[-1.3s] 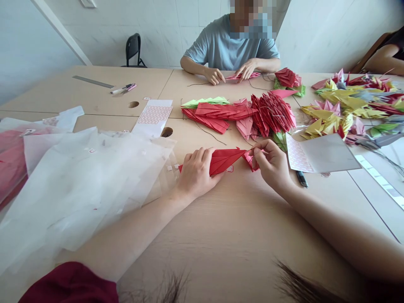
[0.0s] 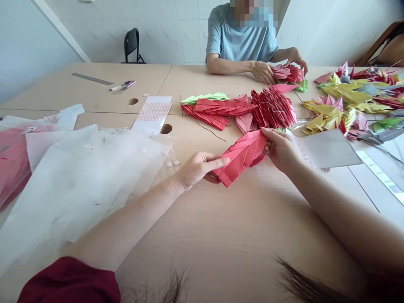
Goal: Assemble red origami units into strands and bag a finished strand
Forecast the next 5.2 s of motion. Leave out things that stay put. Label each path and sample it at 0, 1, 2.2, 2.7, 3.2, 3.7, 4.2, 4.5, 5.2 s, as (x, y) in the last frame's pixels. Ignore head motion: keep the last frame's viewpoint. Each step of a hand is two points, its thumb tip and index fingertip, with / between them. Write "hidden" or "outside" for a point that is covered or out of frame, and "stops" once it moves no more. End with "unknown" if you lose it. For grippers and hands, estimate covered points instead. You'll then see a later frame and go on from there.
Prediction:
long red origami strand: (239, 157) (213, 191) (217, 172) (212, 167) (205, 158) (186, 156) stops
short red origami strand: (258, 160) (258, 160) (258, 160) (258, 160) (249, 166) (244, 167) (224, 157) (225, 162) (227, 168)
left hand: (229, 159)/(230, 170) (221, 179)/(244, 186) (224, 158)/(217, 173) (220, 154)/(213, 166) (212, 147)/(211, 146) (223, 159)/(220, 150) (225, 165)/(222, 162) stops
right hand: (261, 130)/(266, 138) (247, 149)/(247, 155) (261, 138)/(259, 145) (262, 140)/(261, 148) (243, 173)/(237, 164) (249, 175)/(236, 155) (254, 172)/(248, 138) (251, 167)/(245, 162) (248, 168)/(238, 170)

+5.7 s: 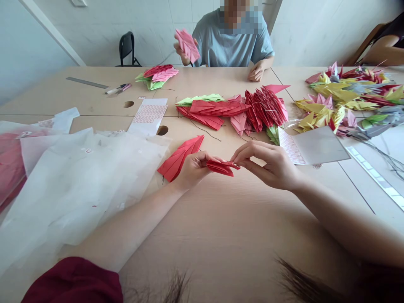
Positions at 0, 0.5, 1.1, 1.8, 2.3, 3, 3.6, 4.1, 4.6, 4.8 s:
short red origami strand: (220, 167) (220, 156) (224, 155) (223, 167) (226, 169) (228, 165) (228, 169) stops
left hand: (222, 167)/(218, 166) (220, 162)/(216, 160) (218, 162)/(217, 158) (221, 170)/(225, 168) (222, 171)/(225, 173) (219, 170)/(225, 165) (218, 171)/(223, 175) (220, 170)/(222, 173) (219, 169)/(225, 165) (221, 170)/(227, 166)
right hand: (244, 163)/(237, 166) (267, 140)/(265, 142) (242, 148)/(240, 147) (229, 167)/(227, 167) (229, 170)/(227, 171) (230, 167)/(228, 162) (232, 167)/(230, 169) (238, 163)/(236, 164) (232, 167)/(230, 165) (230, 170)/(227, 168)

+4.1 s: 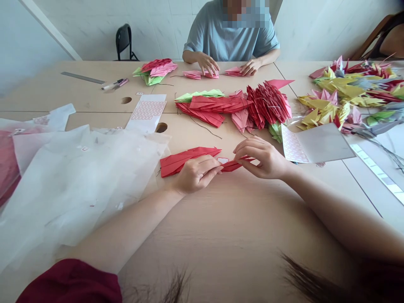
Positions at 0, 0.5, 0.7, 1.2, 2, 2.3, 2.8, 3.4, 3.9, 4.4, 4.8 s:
left hand: (221, 169)/(223, 172) (220, 167)/(226, 163) (221, 169)/(228, 165) (219, 166)/(223, 166) (221, 167)/(222, 164) (222, 171)/(225, 169) (222, 172)/(228, 171) (221, 173)/(226, 172) (219, 169)/(221, 171) (222, 171)/(228, 169) (221, 165)/(219, 152)
right hand: (240, 161)/(237, 163) (234, 166)/(232, 164) (231, 168)/(228, 166) (244, 159)/(240, 160) (238, 160)/(236, 161) (233, 169)/(229, 170) (233, 170)/(228, 171) (232, 172)/(229, 173) (240, 164)/(236, 163) (232, 167)/(230, 167) (240, 152)/(239, 153)

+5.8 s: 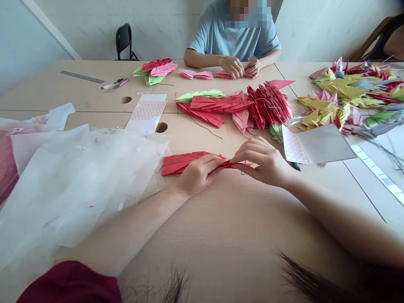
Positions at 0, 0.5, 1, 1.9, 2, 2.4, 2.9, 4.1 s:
short red origami strand: (228, 164) (225, 172) (233, 166) (233, 169) (234, 168) (233, 166) (222, 154) (220, 153)
left hand: (223, 169)/(230, 163) (225, 173)/(227, 172) (222, 173)/(229, 172) (221, 172)/(228, 168) (222, 173)/(229, 170) (221, 170)/(225, 171) (216, 161)/(218, 157) (213, 157)/(217, 153)
right hand: (235, 165)/(234, 163) (231, 173)/(225, 171) (238, 168)/(236, 169) (231, 171)/(228, 170) (232, 171)/(230, 170) (242, 164)/(239, 166) (232, 166)/(234, 139) (241, 156)/(240, 146)

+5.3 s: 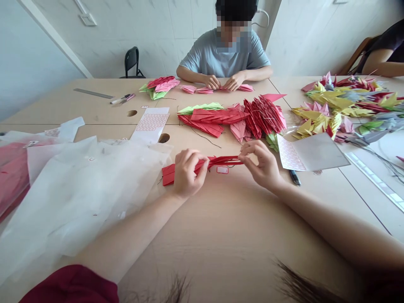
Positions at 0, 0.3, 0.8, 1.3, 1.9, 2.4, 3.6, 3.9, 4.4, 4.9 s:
short red origami strand: (222, 161) (221, 165) (225, 175) (228, 171) (224, 171) (229, 170) (227, 176) (223, 176) (221, 171) (221, 169)
left hand: (207, 162)/(207, 162) (215, 170)/(217, 160) (218, 176)/(224, 175) (218, 174)/(222, 173) (218, 174)/(222, 168) (225, 183)/(227, 182) (222, 172)/(216, 184) (219, 171)/(209, 183) (216, 168)/(204, 180) (227, 183)/(225, 182)
right hand: (242, 157)/(243, 158) (238, 161)/(239, 162) (231, 176)/(223, 175) (241, 173)/(235, 173) (238, 180)/(235, 159) (224, 178)/(224, 179) (225, 171)/(226, 175) (232, 163)/(232, 168) (231, 167)/(230, 173) (227, 179)/(228, 183)

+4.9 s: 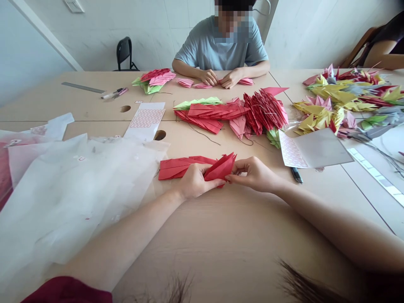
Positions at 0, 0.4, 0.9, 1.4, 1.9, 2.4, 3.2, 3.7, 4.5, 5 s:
short red origami strand: (220, 168) (221, 173) (220, 171) (220, 173) (219, 162) (219, 162) (219, 167) (222, 160) stops
left hand: (227, 183)/(225, 182) (227, 193)/(226, 187) (228, 190)/(225, 186) (224, 178)/(220, 182) (219, 169)/(220, 163) (217, 168)/(217, 169) (222, 174)/(220, 177) (224, 173)/(222, 171) (223, 174)/(222, 175) (218, 167)/(212, 178)
right hand: (227, 178)/(228, 182) (235, 170)/(235, 172) (235, 166)/(232, 170) (232, 170)/(231, 172) (243, 158)/(240, 154) (238, 165)/(245, 157) (230, 183)/(220, 181) (229, 169)/(226, 171) (231, 171)/(230, 173) (230, 167)/(232, 160)

